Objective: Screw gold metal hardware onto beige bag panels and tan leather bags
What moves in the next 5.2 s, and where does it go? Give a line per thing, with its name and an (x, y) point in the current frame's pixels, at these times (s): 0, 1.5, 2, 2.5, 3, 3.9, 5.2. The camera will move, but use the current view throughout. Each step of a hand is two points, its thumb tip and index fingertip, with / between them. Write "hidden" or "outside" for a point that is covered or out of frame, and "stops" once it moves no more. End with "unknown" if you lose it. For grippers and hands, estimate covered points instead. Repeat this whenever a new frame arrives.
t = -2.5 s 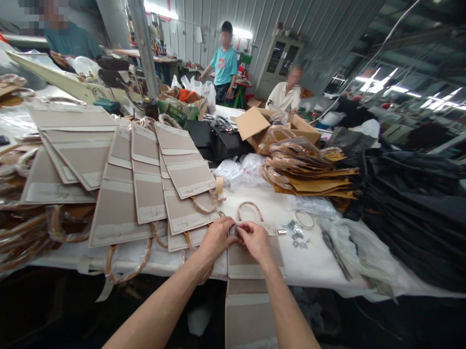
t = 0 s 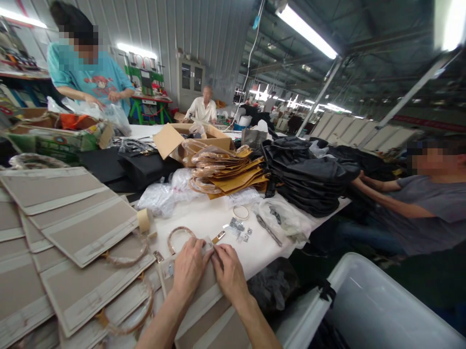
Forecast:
beige bag panel with loop handle: (206, 308) (205, 302) (205, 306) (205, 310) (206, 316) (206, 307) (204, 318)
flat dark metal tool: (269, 230) (269, 230) (269, 230) (269, 230) (269, 230) (269, 230) (226, 246)
small metal backing plate: hidden hidden (224, 228) (223, 224) (207, 247) stops
left hand: (209, 249)/(205, 246) (209, 260)/(206, 258) (208, 264)/(206, 258) (208, 264)/(205, 249) (209, 264)/(205, 251) (206, 261)/(209, 252) (208, 264)/(207, 253)
right hand: (216, 258)/(212, 246) (226, 228)/(223, 227) (226, 229)/(225, 229) (219, 226)/(222, 227) (205, 248)/(208, 250) (255, 226)/(255, 221) (231, 229)/(230, 246)

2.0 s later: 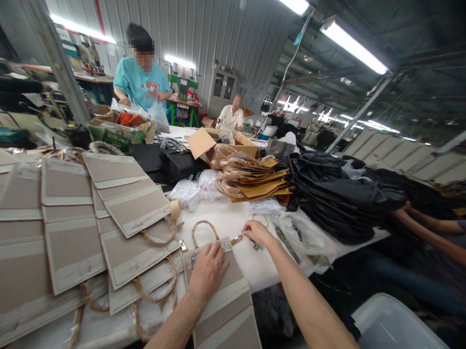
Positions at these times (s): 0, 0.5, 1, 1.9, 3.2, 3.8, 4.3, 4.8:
beige bag panel with loop handle: (221, 299) (220, 303) (221, 308) (222, 300) (219, 309) stops
flat dark metal tool: (288, 245) (288, 245) (288, 245) (288, 245) (247, 247) (234, 241) (239, 232) (228, 229)
small metal backing plate: (242, 232) (243, 227) (227, 246) stops
left hand: (227, 262)/(225, 255) (227, 261)/(225, 247) (228, 262)/(225, 249) (225, 258)/(228, 250) (227, 261)/(227, 250) (226, 262)/(226, 250) (228, 263)/(222, 243) (227, 263)/(221, 242)
right hand: (245, 233)/(245, 233) (241, 228)/(242, 230) (226, 246)/(228, 248) (275, 236)/(276, 231) (254, 232)/(252, 248) (232, 225)/(231, 240) (243, 218)/(245, 232) (224, 212)/(227, 227)

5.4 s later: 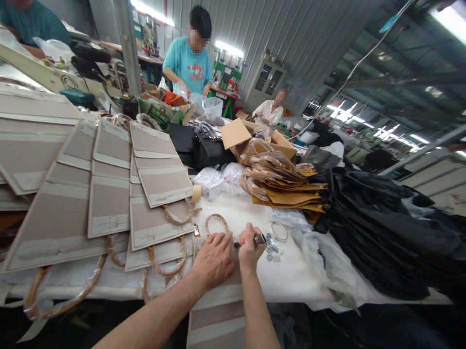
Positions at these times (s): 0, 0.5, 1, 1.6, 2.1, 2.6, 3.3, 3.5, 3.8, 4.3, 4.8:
beige bag panel with loop handle: (218, 301) (220, 306) (217, 321) (225, 327) (220, 320) (216, 319) (222, 315) (219, 311) (216, 312) stops
flat dark metal tool: (250, 241) (255, 248) (291, 280) (242, 260) (236, 263) (231, 270) (220, 254) (229, 251) (225, 240) (223, 242) (232, 250)
left hand: (237, 261)/(235, 240) (237, 263)/(235, 241) (211, 264)/(215, 244) (210, 269)/(214, 248) (208, 257)/(213, 249) (209, 253)/(213, 250) (207, 259)/(211, 254) (211, 259)/(213, 244) (213, 261)/(212, 243) (213, 264)/(212, 244) (214, 268)/(212, 245)
right hand: (252, 224)/(250, 241) (256, 230)/(254, 248) (292, 256)/(289, 279) (256, 236)/(250, 255) (244, 249)/(235, 262) (243, 255)/(234, 277) (225, 239)/(218, 255) (241, 232)/(233, 253) (236, 215)/(232, 237) (229, 220)/(225, 241) (236, 231)/(232, 253)

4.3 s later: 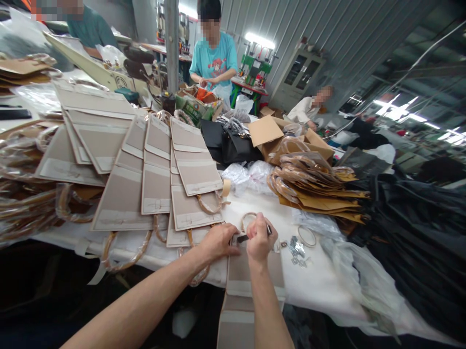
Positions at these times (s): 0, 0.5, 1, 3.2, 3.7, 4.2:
beige bag panel with loop handle: (249, 296) (249, 296) (247, 284) stops
flat dark metal tool: (254, 235) (264, 243) (286, 254) hidden hidden (322, 271)
strip of masking tape: (97, 274) (97, 274) hidden hidden (51, 300) (147, 278)
left hand: (239, 254)/(238, 236) (239, 258)/(238, 237) (238, 248)/(241, 234) (61, 286)/(68, 278) (64, 257)/(67, 266) (135, 286)/(149, 279)
right hand: (262, 214)/(256, 234) (270, 226)/(264, 246) (304, 238)/(294, 257) unknown

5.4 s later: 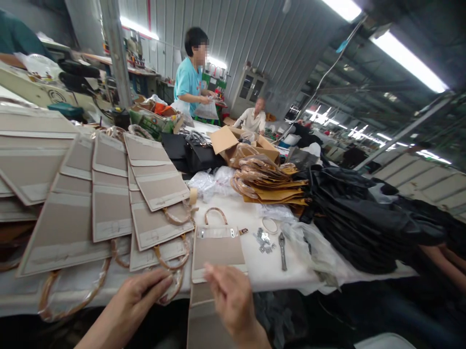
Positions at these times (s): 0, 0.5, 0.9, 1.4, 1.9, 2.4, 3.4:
strip of masking tape: (173, 277) (171, 295) (173, 286) (161, 276) (171, 279) (178, 292) (170, 293)
left hand: (174, 282)/(171, 298) (165, 299)/(182, 287) (165, 291)/(181, 275) (159, 278)/(160, 241) (164, 295)/(177, 248) (176, 294)/(174, 308) (169, 295)/(174, 301)
right hand: (212, 272)/(208, 264) (235, 229)/(234, 233) (232, 230)/(238, 226) (238, 228)/(242, 226) (171, 286)/(167, 282) (182, 298)/(184, 299) (210, 232)/(211, 234)

